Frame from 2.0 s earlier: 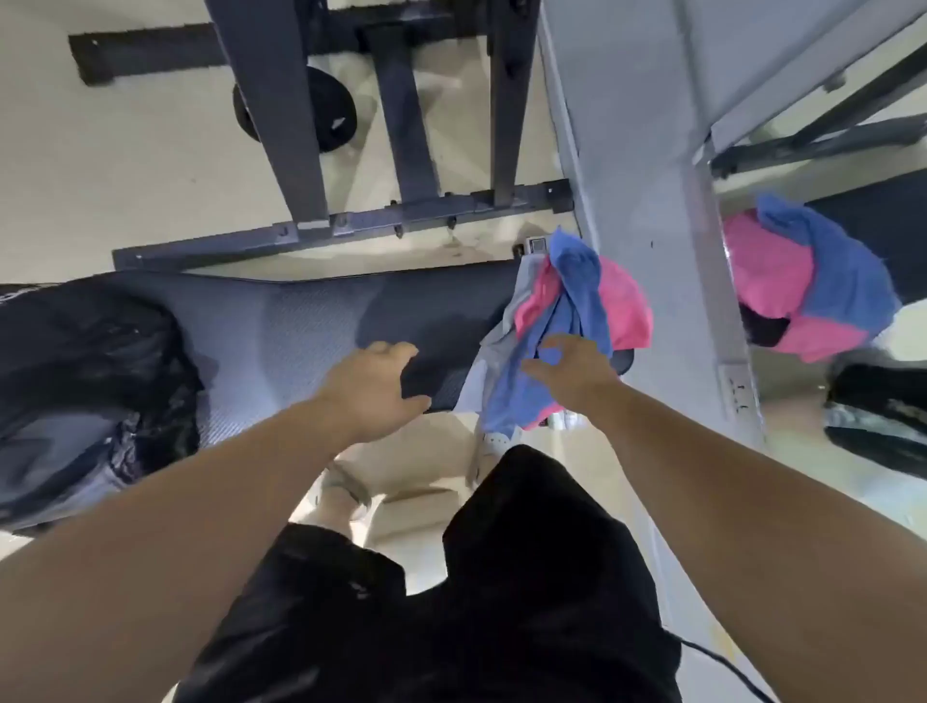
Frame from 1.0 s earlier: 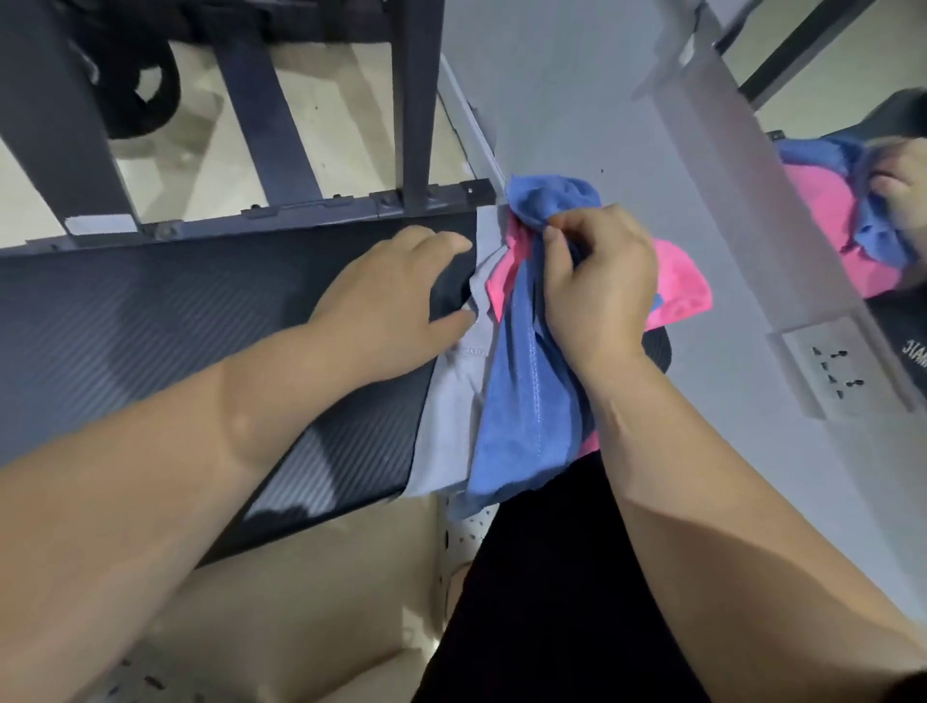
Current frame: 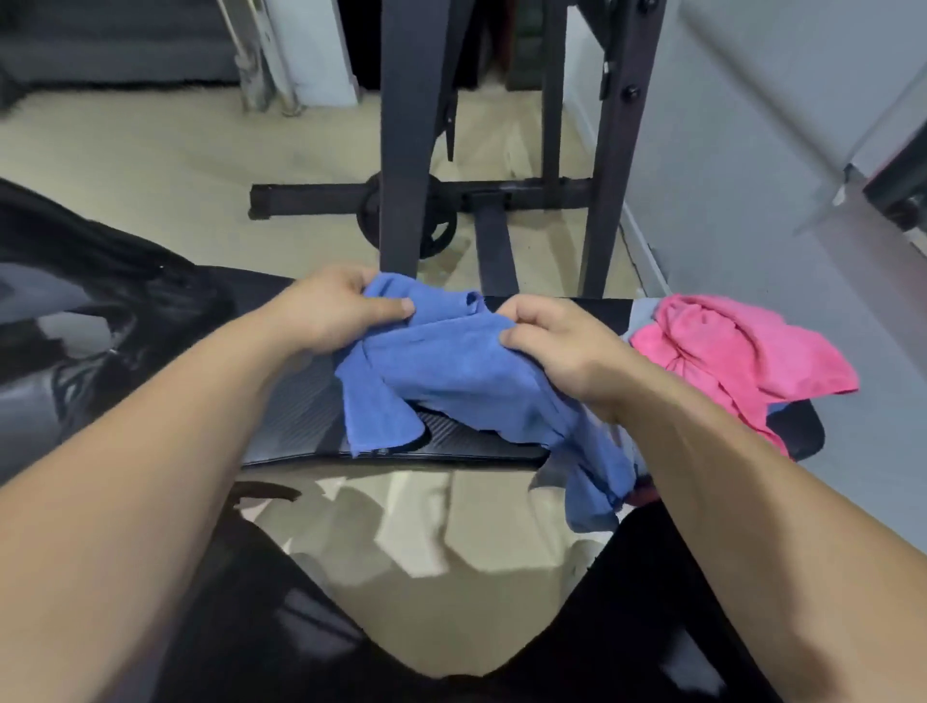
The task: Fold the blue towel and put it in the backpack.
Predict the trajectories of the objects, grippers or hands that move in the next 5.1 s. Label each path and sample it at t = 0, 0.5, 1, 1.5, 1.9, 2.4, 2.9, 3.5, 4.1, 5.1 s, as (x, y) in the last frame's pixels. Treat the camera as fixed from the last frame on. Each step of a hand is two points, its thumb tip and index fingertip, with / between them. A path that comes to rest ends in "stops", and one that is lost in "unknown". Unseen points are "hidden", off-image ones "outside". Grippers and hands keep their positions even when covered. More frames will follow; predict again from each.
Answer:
blue towel: (471, 374) (444, 426) (336, 438) (360, 426) (397, 403) (426, 389) (416, 377) (444, 337) (397, 332) (381, 354)
left hand: (416, 308)/(398, 319) (404, 365)/(402, 358) (251, 336)/(218, 334) (275, 369)/(223, 379) (295, 291)/(272, 305) (410, 335)/(392, 310) (391, 329)/(373, 296) (383, 259)/(371, 246) (405, 394)/(390, 387) (259, 416)/(255, 422)
right hand: (508, 335)/(501, 350) (428, 340)/(420, 349) (471, 448)/(490, 443) (517, 458)/(525, 429) (571, 318)/(560, 324) (564, 377)/(573, 377) (537, 345)/(549, 334) (557, 254)/(561, 249) (482, 381)/(498, 337) (439, 416)/(450, 356)

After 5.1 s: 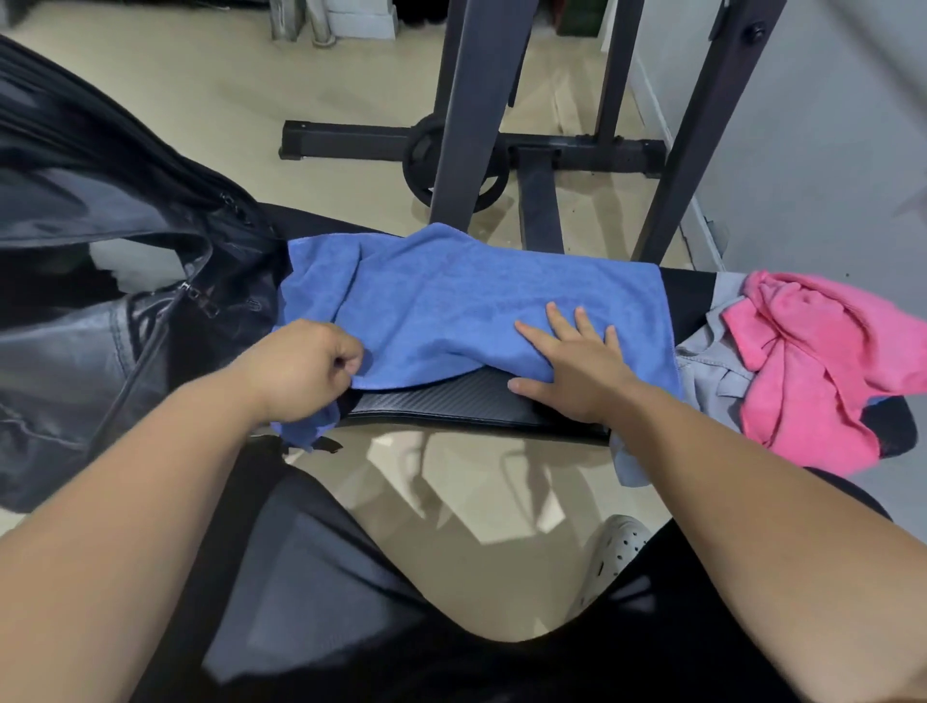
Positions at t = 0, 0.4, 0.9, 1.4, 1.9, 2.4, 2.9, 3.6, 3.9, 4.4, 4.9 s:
blue towel: (463, 312) (460, 308) (459, 335) (476, 337) (472, 337) (466, 337) (495, 306) (435, 344) (408, 344) (513, 338) (536, 345)
left hand: (328, 368)/(329, 375) (324, 351)/(324, 363) (344, 360)/(329, 376) (439, 356)/(413, 315) (337, 325)/(308, 309) (329, 340)/(334, 335) (362, 362)/(320, 353) (311, 331)/(289, 340) (248, 306)/(239, 310) (462, 348)/(461, 347) (509, 382)/(503, 379)
right hand: (510, 383)/(521, 320) (461, 381)/(473, 383) (457, 430)/(480, 400) (565, 361)/(600, 318) (512, 357)/(539, 305) (482, 325)/(495, 291) (380, 321)/(352, 297) (360, 240)/(371, 229) (331, 201)/(326, 157) (500, 231)/(499, 197) (532, 278)/(520, 259)

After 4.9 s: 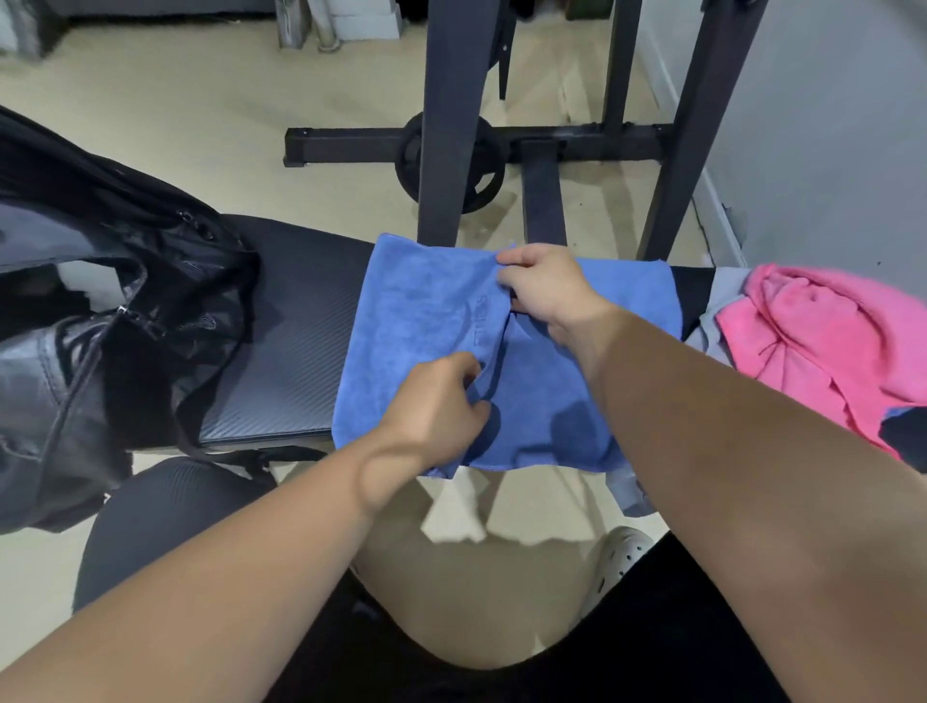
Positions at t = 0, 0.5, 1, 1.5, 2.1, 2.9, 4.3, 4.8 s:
blue towel: (507, 355) (515, 358) (466, 360) (427, 348) (423, 352) (456, 350) (468, 349) (467, 364)
left hand: (473, 397)/(467, 394) (496, 342)/(479, 335) (429, 365)/(399, 308) (422, 363)/(392, 370) (445, 414)/(423, 423) (558, 412)/(545, 423) (397, 449)/(407, 438) (435, 362)/(411, 336)
right hand: (504, 282)/(493, 263) (518, 295)/(538, 263) (447, 334)/(482, 282) (430, 296)/(454, 267) (448, 308)/(458, 271) (545, 284)/(552, 281) (515, 432)/(524, 361) (489, 354)/(511, 306)

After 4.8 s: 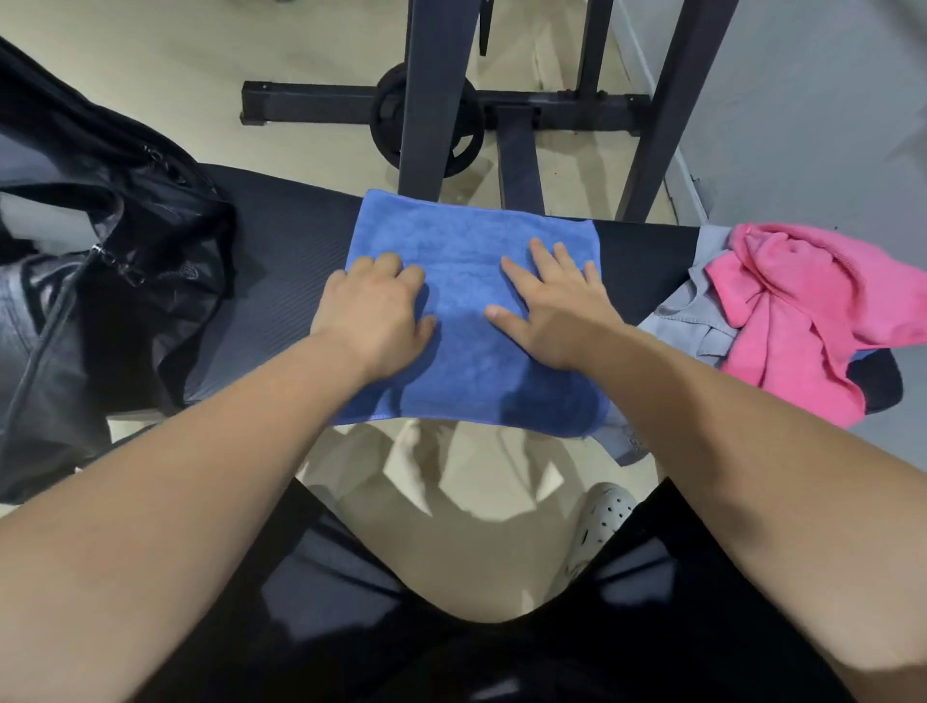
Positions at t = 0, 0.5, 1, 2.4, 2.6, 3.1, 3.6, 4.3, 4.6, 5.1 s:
blue towel: (466, 319) (469, 321) (470, 319) (468, 307) (448, 305) (462, 312) (449, 309) (482, 292) (572, 284) (566, 306)
left hand: (435, 315)/(408, 290) (394, 239)/(400, 196) (396, 206)/(402, 199) (376, 347)/(355, 355) (415, 292)/(399, 263) (419, 305)/(390, 255) (377, 292)/(341, 295) (438, 220)/(427, 179) (576, 273)/(562, 246) (555, 291)/(533, 252)
right hand: (490, 307)/(508, 261) (557, 233)/(542, 216) (564, 209)/(549, 205) (516, 354)/(545, 355) (448, 301)/(471, 253) (497, 294)/(551, 251) (414, 312)/(463, 252) (543, 247)/(546, 227) (610, 256)/(604, 254) (599, 307)/(612, 302)

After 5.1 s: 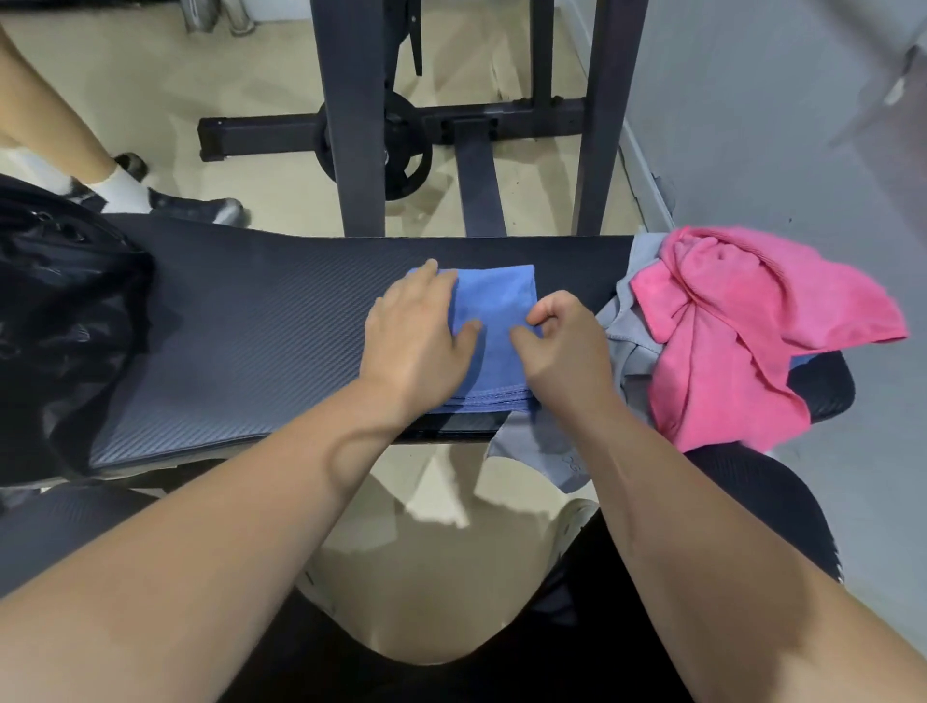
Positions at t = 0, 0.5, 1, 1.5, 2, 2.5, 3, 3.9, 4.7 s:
blue towel: (485, 333) (468, 340) (401, 365) (405, 367) (399, 335) (395, 355) (409, 354) (367, 352) (4, 339)
black backpack: (65, 326) (65, 326) (65, 326) (65, 326) (65, 326) (65, 326) (65, 326) (65, 326) outside
left hand: (470, 319)/(449, 279) (470, 349)/(439, 285) (388, 389)/(345, 300) (379, 370)/(367, 304) (333, 334)/(340, 314) (402, 421)/(368, 338) (387, 328)/(372, 287) (260, 367)/(234, 311) outside
right hand: (520, 332)/(531, 326) (476, 340)/(480, 293) (424, 367)/(459, 357) (426, 377)/(438, 314) (439, 332)/(429, 294) (411, 328)/(422, 312) (414, 350)/(426, 293) (370, 350)/(392, 331) (31, 348)/outside

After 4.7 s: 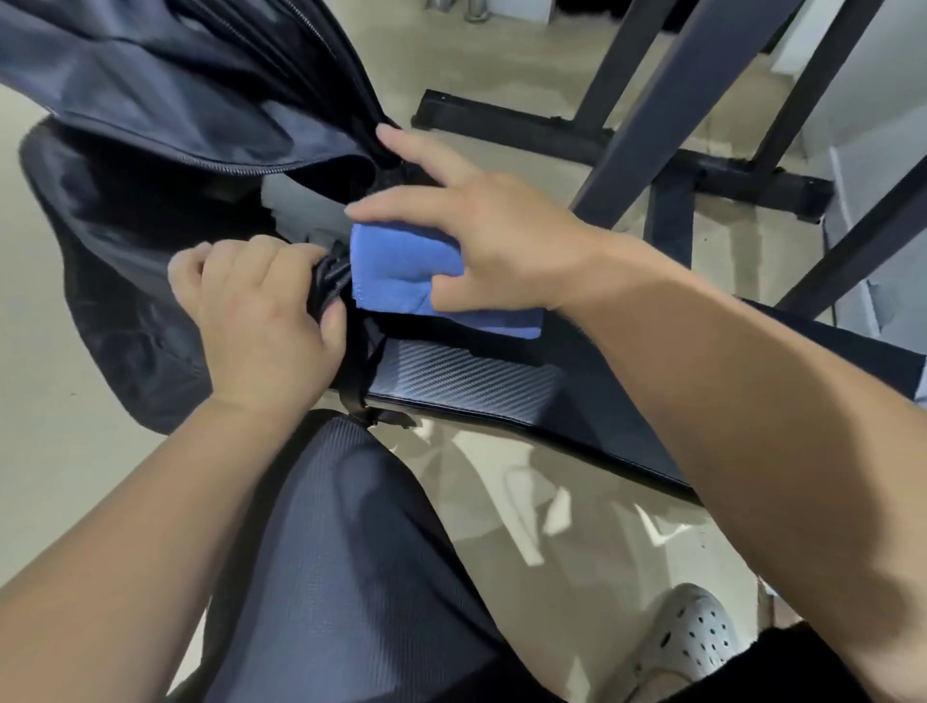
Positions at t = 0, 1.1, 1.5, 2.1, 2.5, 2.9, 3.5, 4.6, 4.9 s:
blue towel: (420, 272) outside (909, 325) outside (672, 424) (587, 371) (593, 364) (737, 447) (737, 447)
black backpack: (188, 188) (630, 208) (598, 230) (600, 249) (570, 250) (575, 249) (568, 244) (591, 267) (536, 235)
left hand: (322, 292)/(311, 259) (764, 392)/(707, 340) (680, 443)/(683, 387) (568, 292)/(586, 112) (488, 204)/(598, 24) (471, 190)/(613, 29) (486, 226)/(605, 67) (570, 285)/(600, 130) (586, 335)/(600, 220)
right hand: (435, 288)/(354, 210) (870, 260)/(893, 160) (825, 255)/(856, 218) (926, 334)/(853, 242) (655, 377)/(604, 334) (560, 327)/(556, 304) (597, 407)/(557, 377) (722, 343)/(893, 263) (662, 266)/(742, 203)

